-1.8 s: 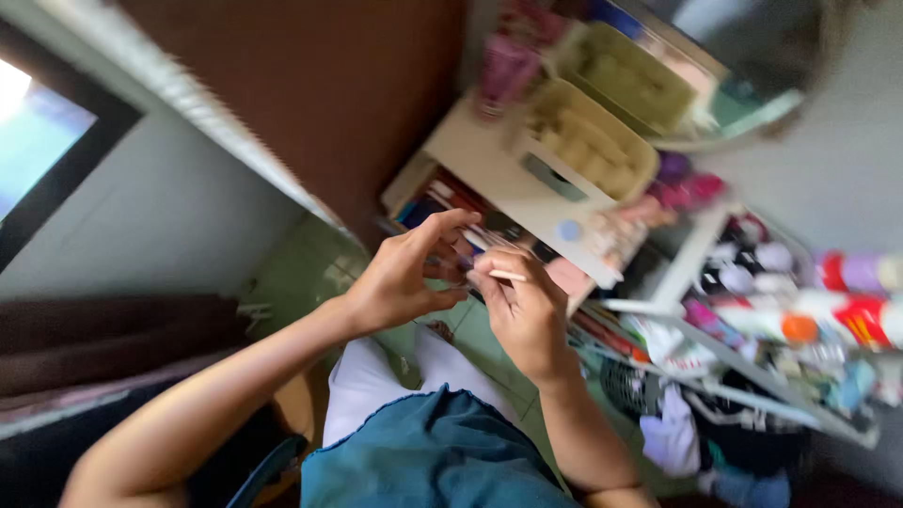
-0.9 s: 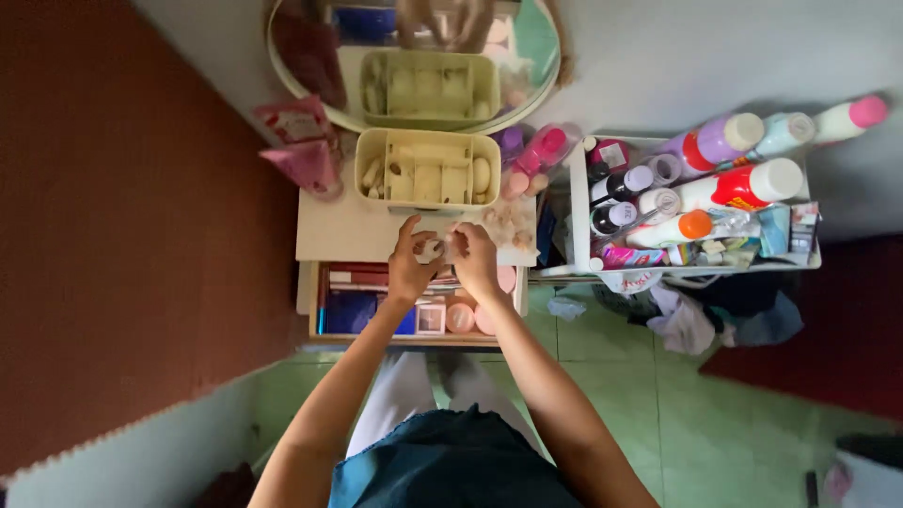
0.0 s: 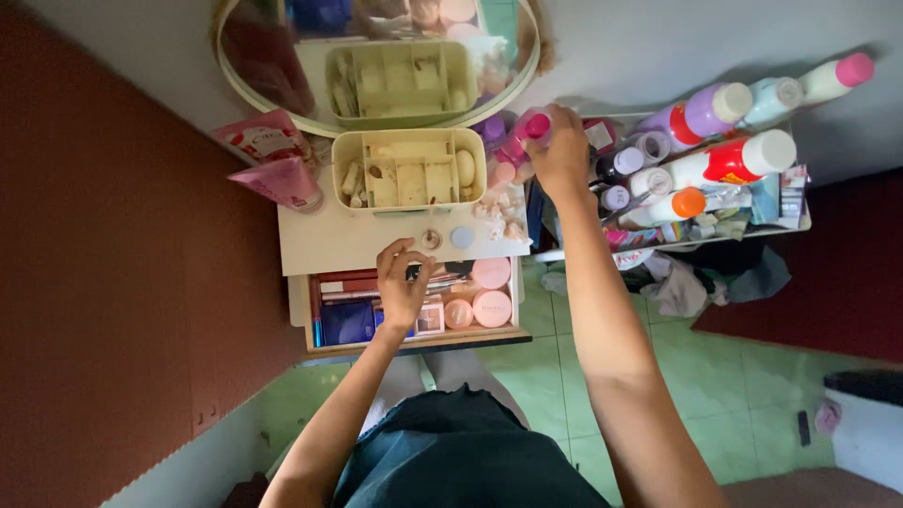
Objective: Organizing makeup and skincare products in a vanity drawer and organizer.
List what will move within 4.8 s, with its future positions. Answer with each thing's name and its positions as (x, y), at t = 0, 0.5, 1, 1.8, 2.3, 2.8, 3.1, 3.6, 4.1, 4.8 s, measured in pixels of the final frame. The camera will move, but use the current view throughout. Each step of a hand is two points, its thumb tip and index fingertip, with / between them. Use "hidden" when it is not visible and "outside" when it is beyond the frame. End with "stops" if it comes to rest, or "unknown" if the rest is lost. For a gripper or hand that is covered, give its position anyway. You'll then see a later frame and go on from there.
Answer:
pink flip-cap bottle: (526, 137) (539, 156) (496, 304) (480, 266) (460, 252) (458, 248) (458, 248) (461, 247) (460, 248) (482, 280)
left hand: (431, 263)/(423, 260) (510, 230)/(482, 172) (504, 317)/(505, 272) (421, 279)/(413, 248) (422, 264)/(410, 244) (430, 268)/(410, 246) (427, 268)/(408, 246) (424, 270)/(407, 243) (422, 271)/(406, 239) (465, 331)/(452, 250)
right hand: (527, 141)/(548, 106) (554, 162)/(572, 127) (513, 297)/(517, 287) (473, 293)/(488, 247) (467, 280)/(470, 235) (469, 273)/(464, 231) (471, 270)/(465, 230) (473, 271)/(469, 228) (474, 270)/(469, 230) (490, 296)/(504, 228)

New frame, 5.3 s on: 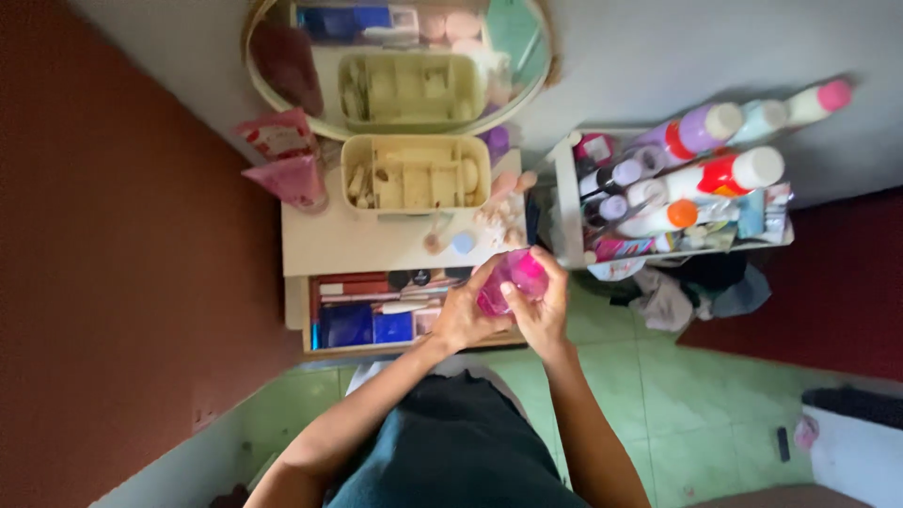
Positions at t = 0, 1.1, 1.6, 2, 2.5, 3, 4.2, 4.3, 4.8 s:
thin makeup brush: (443, 226) hidden hidden (438, 229) (440, 236) (440, 240) (440, 240) (441, 244) (448, 251)
pink flip-cap bottle: (514, 281) (529, 146) stops
left hand: (513, 319)/(502, 254) (435, 261)/(421, 228) (434, 265)/(425, 232) (436, 259)/(431, 236) stops
right hand: (507, 285)/(537, 254) (517, 162)/(546, 120) (507, 172)/(515, 157) (429, 219)/(442, 199) (445, 236)/(446, 232) (455, 240)/(447, 235) (452, 245)/(447, 238) (451, 249)/(444, 243) (462, 251)/(457, 247)

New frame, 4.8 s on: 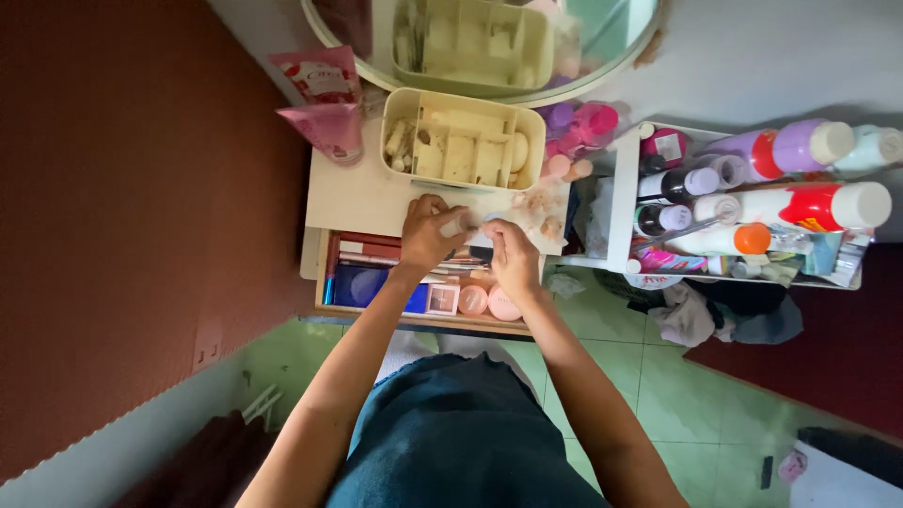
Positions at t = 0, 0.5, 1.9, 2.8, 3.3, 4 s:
right hand: (494, 230)/(489, 225) (488, 226)/(484, 219) (515, 215)/(517, 214) (496, 239)/(486, 233) (484, 221)/(481, 219) (492, 218)/(494, 213)

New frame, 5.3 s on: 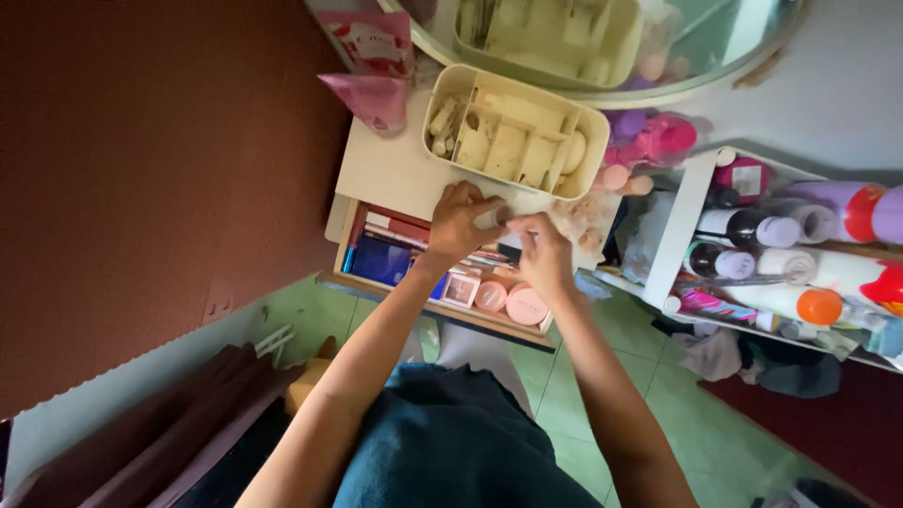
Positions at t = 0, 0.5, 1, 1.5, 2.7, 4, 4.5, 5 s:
thin makeup brush: (511, 222) (528, 219) (532, 212) hidden (515, 228) stops
right hand: (523, 228)/(519, 226) (549, 229)/(563, 230) (525, 212)/(537, 218) (504, 222)/(517, 227) (518, 239)/(516, 238) (521, 227)/(515, 218) (524, 232)/(519, 226) (518, 225)/(513, 219)

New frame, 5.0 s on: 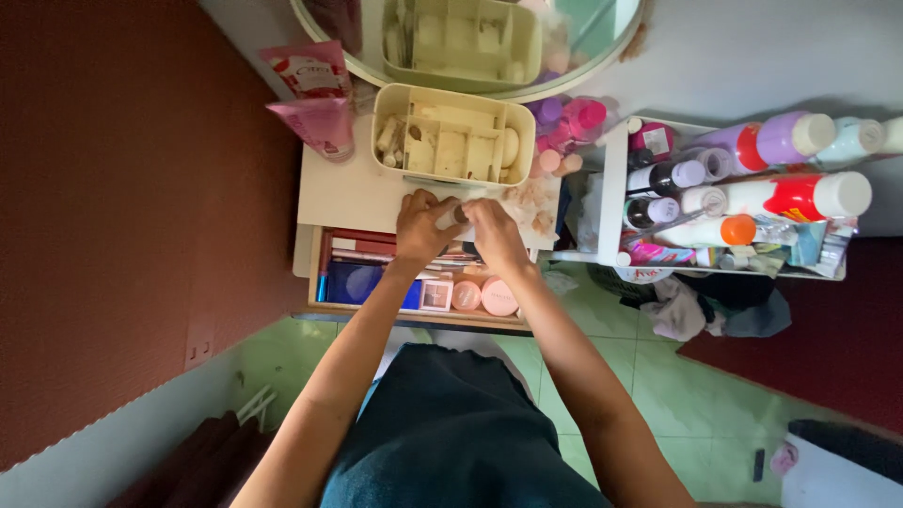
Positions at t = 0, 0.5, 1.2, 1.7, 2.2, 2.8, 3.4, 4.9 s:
right hand: (475, 215)/(470, 210) (496, 204)/(509, 208) (490, 220)/(494, 223) (479, 209)/(481, 206) (468, 214)/(483, 214) (483, 215)/(481, 213) (494, 227)/(485, 222) (491, 211)/(507, 218)

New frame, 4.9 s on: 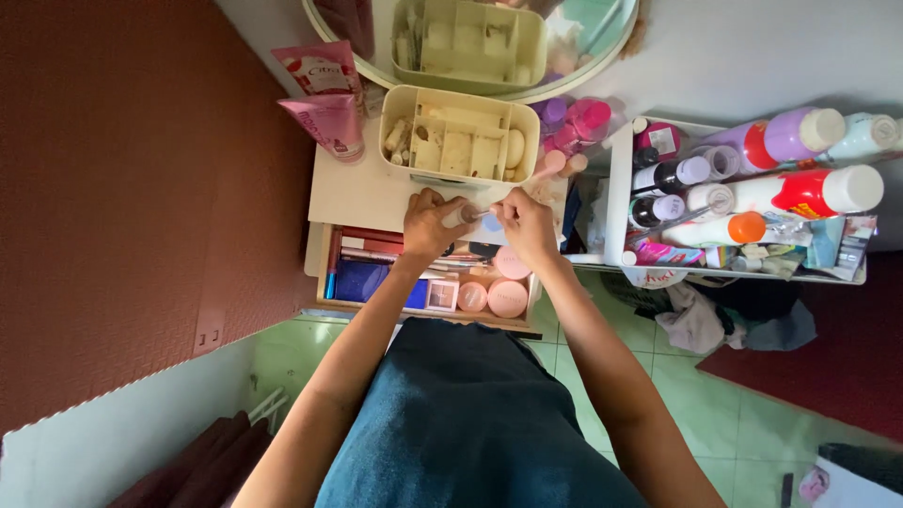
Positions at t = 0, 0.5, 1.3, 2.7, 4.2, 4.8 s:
thin makeup brush: (488, 210) (486, 209) (484, 207) (500, 221) (530, 230) (533, 236)
left hand: (471, 227)/(465, 200) (470, 228)/(466, 201) (472, 227)/(465, 199) (474, 226)/(467, 194) (526, 236)/(528, 231) (524, 233)/(530, 232)
right hand: (496, 208)/(512, 215) (490, 204)/(503, 212) (479, 206)/(497, 205) (507, 226)/(510, 220) (541, 221)/(558, 214) (557, 217)/(570, 212)

